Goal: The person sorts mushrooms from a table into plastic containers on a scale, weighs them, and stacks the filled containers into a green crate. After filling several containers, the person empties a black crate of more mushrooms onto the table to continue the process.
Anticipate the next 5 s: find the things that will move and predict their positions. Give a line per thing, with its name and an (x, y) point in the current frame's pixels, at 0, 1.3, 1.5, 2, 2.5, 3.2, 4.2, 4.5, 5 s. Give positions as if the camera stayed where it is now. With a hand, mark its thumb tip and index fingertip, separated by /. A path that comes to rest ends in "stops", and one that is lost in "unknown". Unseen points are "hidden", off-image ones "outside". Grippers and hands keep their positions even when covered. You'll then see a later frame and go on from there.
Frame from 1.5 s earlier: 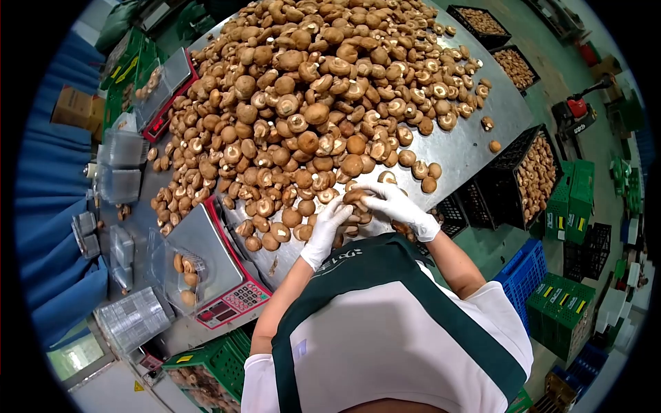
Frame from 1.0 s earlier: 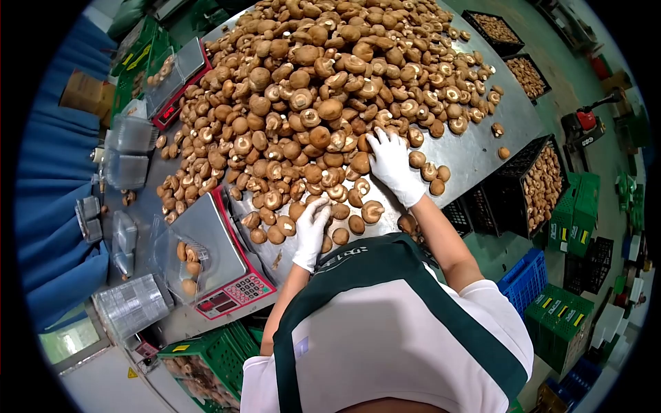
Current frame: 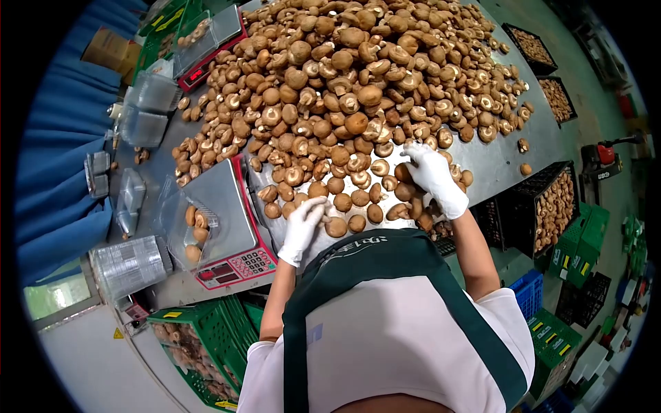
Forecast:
handful of brown mushrooms: hidden hidden hidden hidden hidden (338, 204) (285, 233) (288, 242) (289, 248)
brown shiitake mushroom: (404, 172) (405, 167) (423, 157) hidden hidden hidden hidden hidden hidden
left hand: (321, 208)/(325, 200) (309, 194)/(317, 188) (311, 195)/(319, 190) (321, 193)/(330, 187) (320, 196)/(328, 191) (329, 197)/(338, 192) (274, 230)/(278, 216) (275, 226)/(287, 219) (277, 226)/(297, 223)
right hand: (408, 163)/(404, 156) (409, 176)/(402, 159) (432, 156)/(419, 147) (403, 208)/(411, 195) (411, 193)/(415, 184) (391, 195)/(389, 173) (338, 227)/(329, 217) (332, 235)/(329, 216) (327, 222)/(312, 226)

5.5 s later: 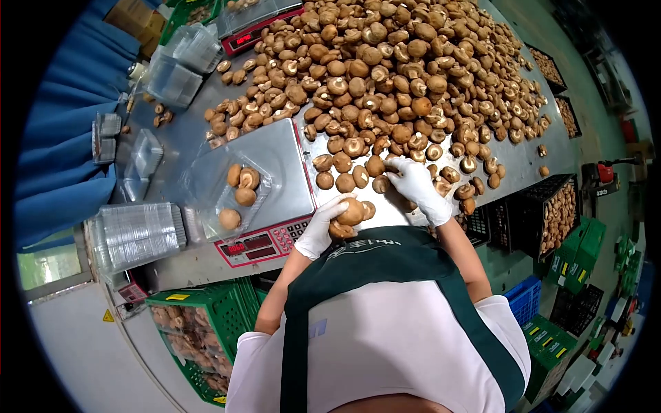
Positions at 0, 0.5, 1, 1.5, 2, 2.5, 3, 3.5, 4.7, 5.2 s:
handful of brown mushrooms: (346, 218) (332, 223) (350, 212) (335, 217) (345, 207) (348, 218) (218, 206) (223, 200) stops
left hand: (345, 204)/(355, 196) (320, 203)/(334, 201) (320, 180)/(357, 184) (334, 218)/(339, 202) (362, 222)/(338, 180) (329, 219)/(348, 190) (221, 213)/(193, 189) (185, 218)/(176, 210) (334, 173)/(344, 151) (326, 167)/(340, 162)
right hand: (388, 175)/(387, 163) (346, 191)/(345, 172) (355, 189)/(342, 179) (327, 189)/(316, 180) (371, 154)/(352, 159) (355, 178)/(339, 170) (376, 161)/(371, 155) (324, 171)/(318, 164) (386, 140)/(387, 126) (380, 162)/(381, 141)

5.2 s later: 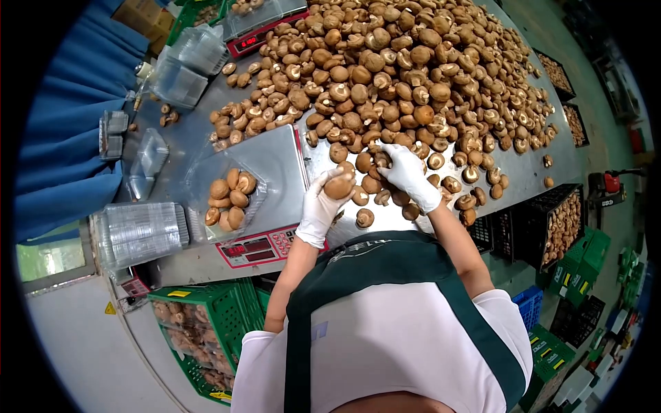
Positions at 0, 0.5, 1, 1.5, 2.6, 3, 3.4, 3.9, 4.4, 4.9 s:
handful of brown mushrooms: (339, 185) (398, 175) (351, 210) (346, 220) (349, 209) (336, 211) (330, 211) (326, 206) (227, 214) (228, 205)
brown shiitake mushroom: hidden hidden hidden hidden hidden hidden (320, 126) (344, 148) (301, 167) (239, 189)
left hand: (325, 175)/(339, 170) (355, 191)/(354, 178) (334, 184)/(356, 188) (335, 197)/(352, 203) (330, 192)/(360, 178) (315, 197)/(338, 177) (299, 198)/(335, 176) (298, 192)/(330, 170) (214, 222)/(203, 191) (216, 201)/(195, 188)
right hand: (379, 170)/(382, 150) (397, 176)/(387, 167) (360, 140)/(364, 123) (360, 209)/(359, 202) (363, 146)/(356, 138) (350, 147)/(347, 144) (323, 131)/(326, 127) (351, 141)/(345, 152) (294, 154)/(286, 158) (244, 205)/(231, 179)

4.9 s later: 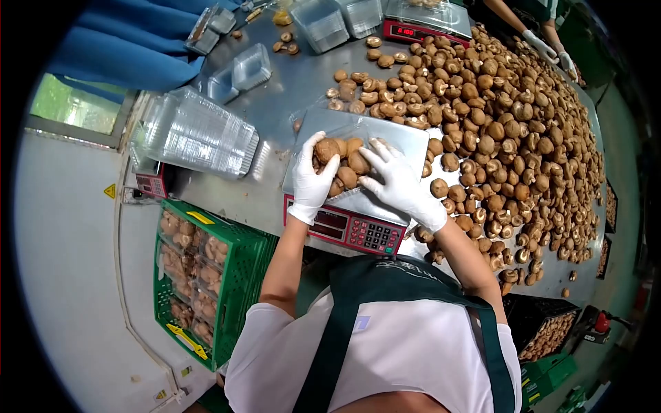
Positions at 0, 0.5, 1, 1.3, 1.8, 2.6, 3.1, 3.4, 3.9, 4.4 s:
clear plastic clamshell container: (343, 165) (343, 165) (339, 165) (334, 165) (341, 165) (359, 193) (340, 262) (327, 272) (312, 272) (226, 275)
brown shiitake mushroom: (326, 151) (238, 152) (143, 129) (165, 128) (177, 111) stops
left hand: (335, 159)/(320, 133) (234, 154)/(225, 138) (149, 123)/(133, 123) (163, 124)/(155, 121) (306, 197)/(307, 193) (323, 234)/(313, 222) (294, 262)/(279, 260) (280, 282)/(262, 281) (260, 302)/(240, 296) (199, 302)/(204, 287)
right hand: (363, 180)/(364, 148) (387, 165)/(388, 144) (357, 101)/(360, 95) (363, 84)/(353, 83) (380, 163)/(385, 152) (404, 212)/(404, 204) (378, 235)/(376, 241) (352, 250)/(342, 247) (331, 271)/(326, 258) (283, 300)/(278, 293)

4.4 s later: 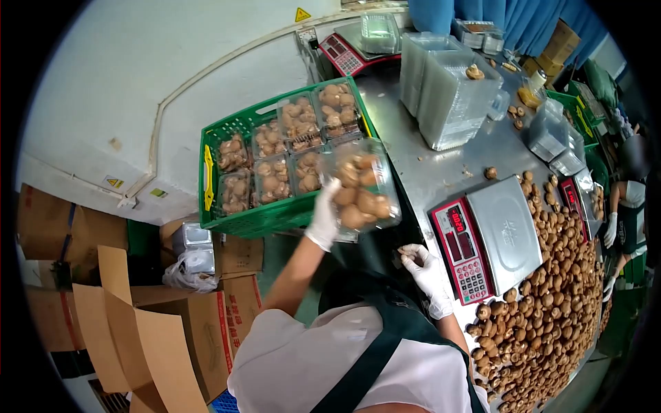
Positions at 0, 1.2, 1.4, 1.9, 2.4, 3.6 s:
clear plastic clamshell container: hidden hidden hidden hidden (542, 169) (533, 253)
left hand: (335, 180)/(349, 175) (466, 80)/(463, 74) (456, 62)/(455, 62) (464, 58)/(459, 53) (535, 190)/(538, 183) (505, 337)/(516, 334)
right hand: (402, 259)/(402, 250) (430, 304)/(428, 301) (431, 319)/(428, 317) (453, 335)/(449, 331) (481, 355)/(479, 353) (505, 359)/(512, 356)

